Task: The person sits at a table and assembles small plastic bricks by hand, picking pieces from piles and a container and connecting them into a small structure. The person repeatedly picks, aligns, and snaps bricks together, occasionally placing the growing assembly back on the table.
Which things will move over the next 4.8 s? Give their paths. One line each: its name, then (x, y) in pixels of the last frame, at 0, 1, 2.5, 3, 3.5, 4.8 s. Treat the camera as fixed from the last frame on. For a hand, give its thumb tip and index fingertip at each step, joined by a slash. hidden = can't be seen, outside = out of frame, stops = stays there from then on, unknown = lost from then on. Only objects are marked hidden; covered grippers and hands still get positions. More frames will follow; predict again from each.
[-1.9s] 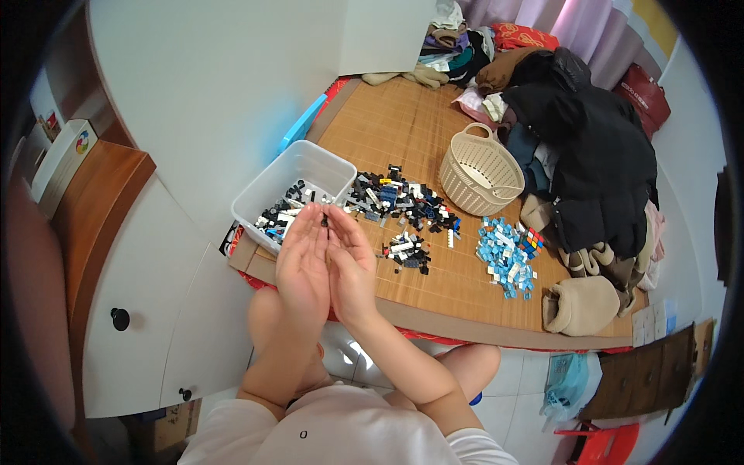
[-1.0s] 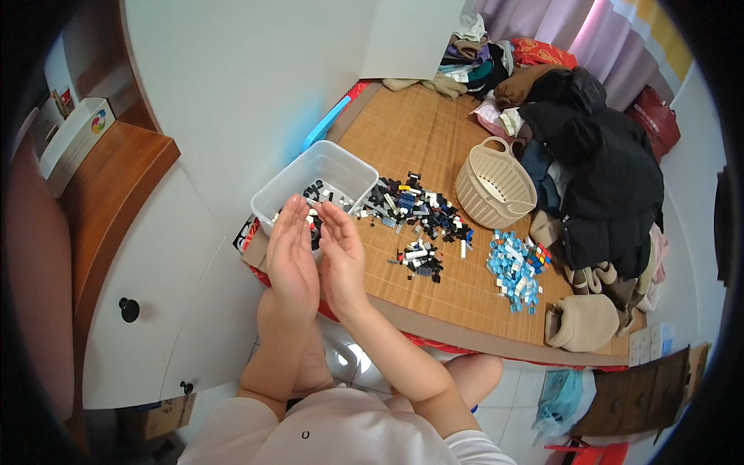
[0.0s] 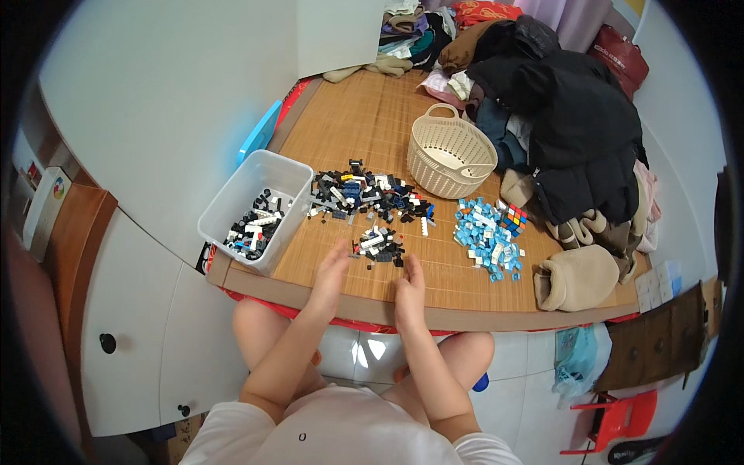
small bunch of grey bricks: (379, 258) (376, 269) (364, 263) (290, 235) (250, 238) hidden
left hand: (347, 260)/(346, 242) (371, 270)/(371, 254) (350, 270)/(352, 248) (274, 251)/(274, 220) (231, 243)/(229, 215) (345, 252)/(343, 236)
right hand: (398, 279)/(410, 254) (373, 285)/(387, 260) (368, 281)/(384, 252) (299, 255)/(310, 217) (253, 244)/(260, 210) (392, 278)/(404, 257)

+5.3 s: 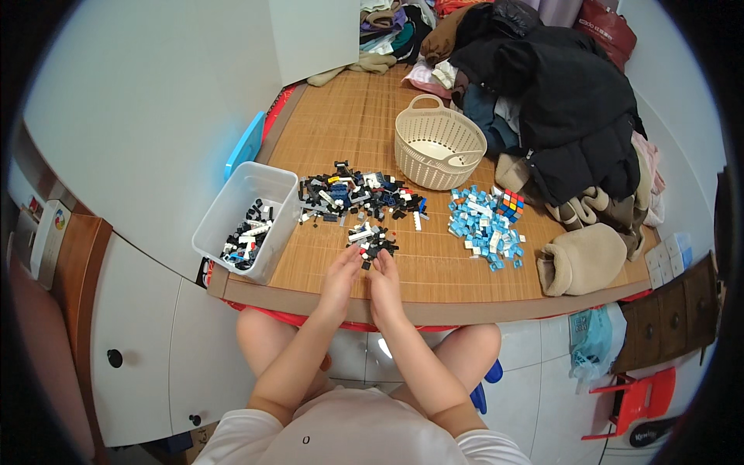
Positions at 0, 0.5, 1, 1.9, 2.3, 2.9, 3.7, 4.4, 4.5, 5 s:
small bunch of black and white bricks: (366, 263) (369, 263) (369, 266) (354, 260) (294, 248) (235, 252) hidden hidden hidden hidden
left hand: (357, 260)/(357, 247) (365, 264)/(366, 252) (362, 269)/(365, 254) (347, 274)/(349, 252) (286, 268)/(287, 241) (222, 265)/(220, 238) (318, 265)/(318, 242) (363, 268)/(362, 252) (367, 267)/(365, 251) (368, 267)/(369, 247)
right hand: (368, 272)/(382, 250) (368, 273)/(378, 250) (369, 276)/(379, 252) (359, 273)/(366, 249) (301, 265)/(307, 238) (247, 264)/(243, 230) (362, 264)/(369, 240) (392, 265)/(392, 238) (390, 266)/(390, 241) (374, 276)/(381, 250)

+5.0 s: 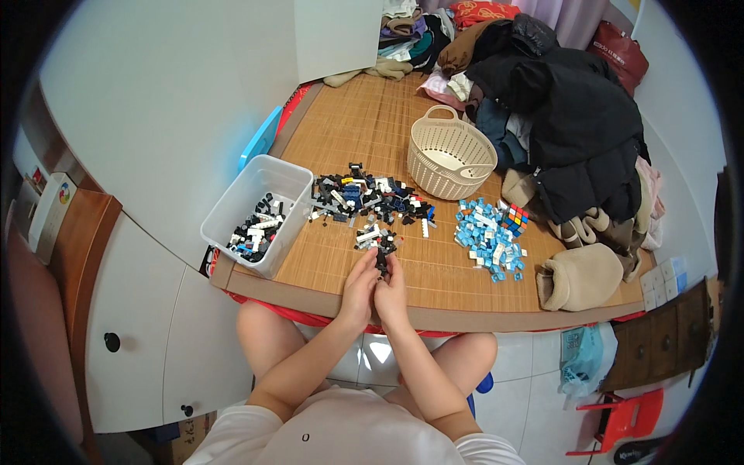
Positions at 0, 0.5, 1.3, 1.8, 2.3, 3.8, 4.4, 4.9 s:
small bunch of black bricks: (382, 265) (384, 270) (383, 270) (349, 254) (258, 239) hidden hidden hidden
left hand: (375, 270)/(376, 250) (378, 280)/(380, 265) (375, 283)/(378, 266) (336, 277)/(339, 252) (251, 269)/(252, 240) (360, 258)/(359, 245) (373, 267)/(376, 252) (377, 267)/(379, 252)
right hand: (378, 278)/(387, 254) (379, 285)/(386, 258) (383, 285)/(389, 263) (352, 277)/(356, 248) (267, 261)/(266, 230) (383, 276)/(396, 254) (377, 272)/(388, 251) (381, 271)/(391, 250)

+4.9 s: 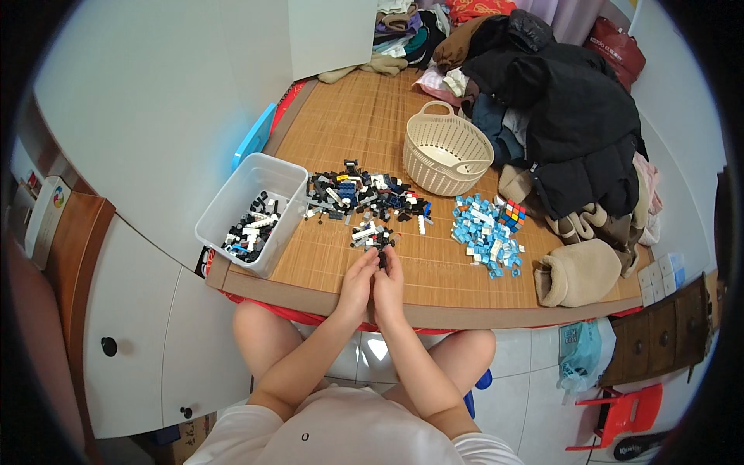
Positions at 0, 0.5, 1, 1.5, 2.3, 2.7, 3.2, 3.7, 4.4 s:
small bunch of black and dark grey bricks: (381, 258) (375, 257) (379, 256) (381, 259) (364, 257) (313, 239) (252, 229) hidden hidden
left hand: (374, 264)/(376, 250) (370, 268)/(373, 250) (369, 265)/(369, 246) (375, 265)/(378, 249) (358, 267)/(359, 245) (304, 256)/(308, 225) (239, 246)/(238, 216) (254, 241)/(257, 216) (298, 249)/(299, 223)
right hand: (378, 268)/(387, 247) (376, 270)/(385, 246) (385, 270)/(396, 246) (379, 268)/(388, 243) (369, 267)/(373, 243) (319, 254)/(321, 222) (259, 239)/(256, 206) (264, 241)/(260, 210) (334, 260)/(335, 231)

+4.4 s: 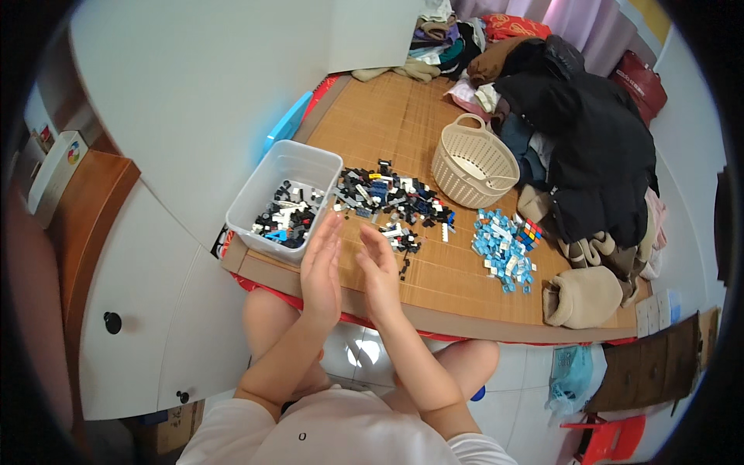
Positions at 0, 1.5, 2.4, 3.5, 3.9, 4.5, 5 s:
small bunch of black, grey and white bricks: hidden (394, 268) (396, 268) (392, 269) (394, 267) (393, 257) (312, 215)
left hand: (330, 241)/(332, 215) (373, 274)/(377, 250) (389, 276)/(393, 258) (387, 278)/(389, 258) (387, 277)/(390, 260) (385, 271)/(388, 249) (305, 239)/(303, 207)
right hand: (361, 257)/(365, 228) (410, 290)/(417, 264) (392, 281)/(405, 258) (391, 280)/(402, 260) (391, 280)/(401, 260) (388, 275)/(399, 249) (315, 242)/(321, 203)

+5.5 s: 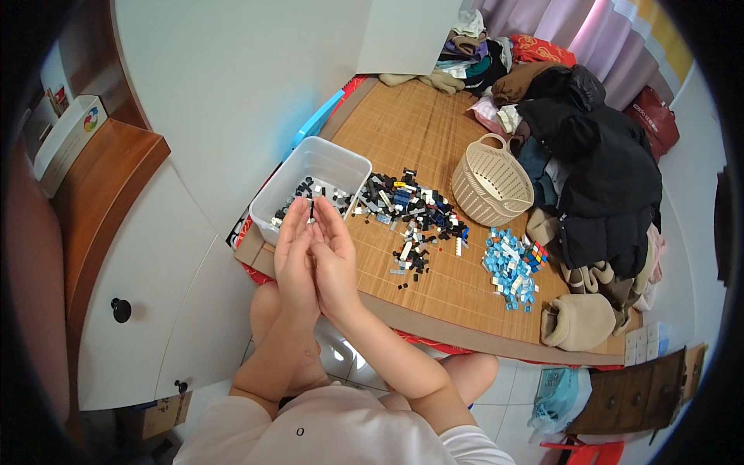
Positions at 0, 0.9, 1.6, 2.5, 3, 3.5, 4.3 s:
left hand: (302, 232)/(300, 203) (348, 260)/(346, 228) (409, 312)/(416, 290) (412, 330)/(422, 307) (385, 291)/(389, 273) (393, 275)/(391, 259) (405, 278)/(403, 259)
right hand: (313, 238)/(319, 200) (353, 266)/(365, 229) (410, 319)/(421, 290) (430, 341)/(426, 314) (415, 311)/(424, 287) (409, 288)/(419, 268) (402, 287)/(417, 263)

